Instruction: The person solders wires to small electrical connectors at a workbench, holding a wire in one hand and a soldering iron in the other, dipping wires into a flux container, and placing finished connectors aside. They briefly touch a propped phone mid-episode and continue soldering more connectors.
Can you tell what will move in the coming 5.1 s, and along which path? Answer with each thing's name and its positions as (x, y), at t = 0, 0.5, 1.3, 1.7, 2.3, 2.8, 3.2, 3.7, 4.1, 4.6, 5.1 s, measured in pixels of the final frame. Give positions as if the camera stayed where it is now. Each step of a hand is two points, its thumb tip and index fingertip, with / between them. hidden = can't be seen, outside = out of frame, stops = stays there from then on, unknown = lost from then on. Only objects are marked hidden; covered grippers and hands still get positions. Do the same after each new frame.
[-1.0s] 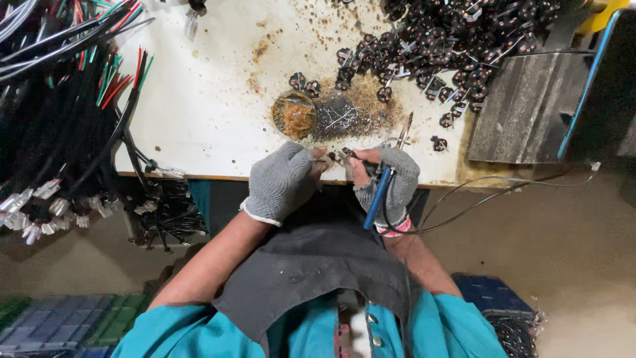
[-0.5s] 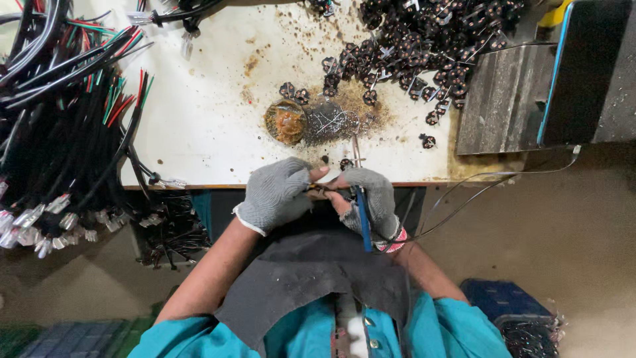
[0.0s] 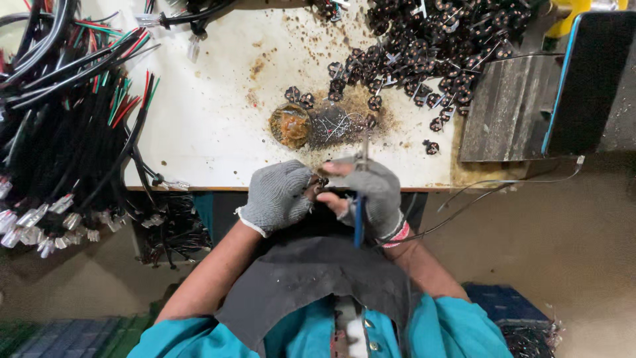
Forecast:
blue-handled soldering iron: (361, 191) (362, 189) (403, 186) (408, 185) (410, 183) (408, 180) (406, 177) (412, 176) (413, 174) (413, 175) (415, 180)
pile of small black connectors: (437, 48) (437, 48) (437, 48) (471, 35) (452, 51) (433, 73) (418, 78) (419, 74) (421, 71) (422, 68) (426, 71)
left hand: (314, 189)/(314, 182) (322, 194)/(313, 188) (323, 182)/(317, 160) (464, 76)/(508, 15) (462, 61)/(483, 7) (425, 84)/(445, 8) (413, 78)/(404, 7) (389, 84)/(376, 11) (390, 97)/(372, 33) (397, 104)/(379, 36) (395, 117)/(384, 61)
right hand: (330, 185)/(334, 167) (332, 176)/(332, 178) (378, 163)/(390, 166) (385, 159)/(384, 168) (388, 161)/(385, 166) (385, 157)/(385, 163) (382, 156)/(383, 165) (386, 158)/(385, 169) (388, 157)/(387, 167) (387, 156)/(385, 163) (391, 157)/(408, 155)

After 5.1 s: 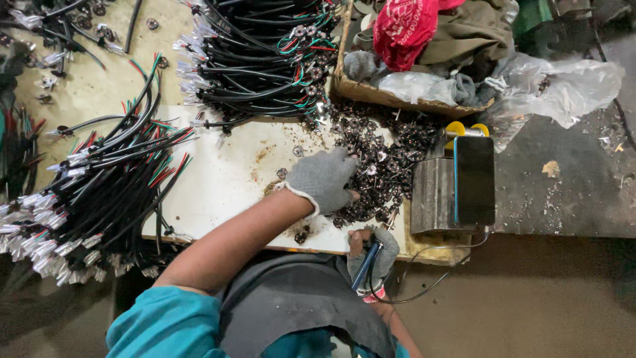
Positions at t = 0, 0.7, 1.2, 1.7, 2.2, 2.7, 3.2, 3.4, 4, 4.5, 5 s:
pile of small black connectors: (380, 169) (384, 175) (370, 178) (385, 172) (380, 173) (361, 182) (369, 189) (368, 192) (364, 191) (365, 189) (360, 178)
left hand: (357, 198)/(350, 161) (379, 178)/(362, 148) (392, 149)/(381, 115) (386, 188)/(380, 147) (376, 191)/(366, 143) (391, 157)/(383, 114) (384, 198)/(382, 150) (392, 182)/(393, 139) (396, 176)/(394, 145) (402, 167)/(405, 130) (310, 259)/(315, 246)
right hand: (356, 228)/(369, 228) (354, 226)/(355, 234) (356, 225)/(373, 222) (356, 224)/(370, 222) (354, 227)/(361, 232) (352, 228)/(352, 236) (354, 229)/(357, 235) (352, 230)/(352, 236) (351, 230)/(351, 237) (351, 230)/(350, 237) (355, 231)/(361, 235)

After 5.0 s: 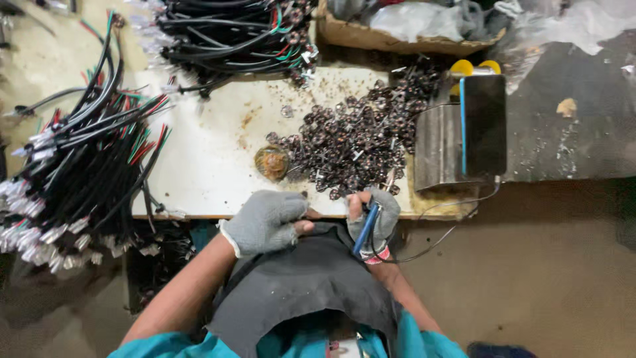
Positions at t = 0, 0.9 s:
blue-handled soldering iron: (375, 210) (350, 206)
left hand: (309, 226)/(313, 212) (299, 217)/(298, 210)
right hand: (354, 193)/(361, 196) (326, 199)/(339, 192)

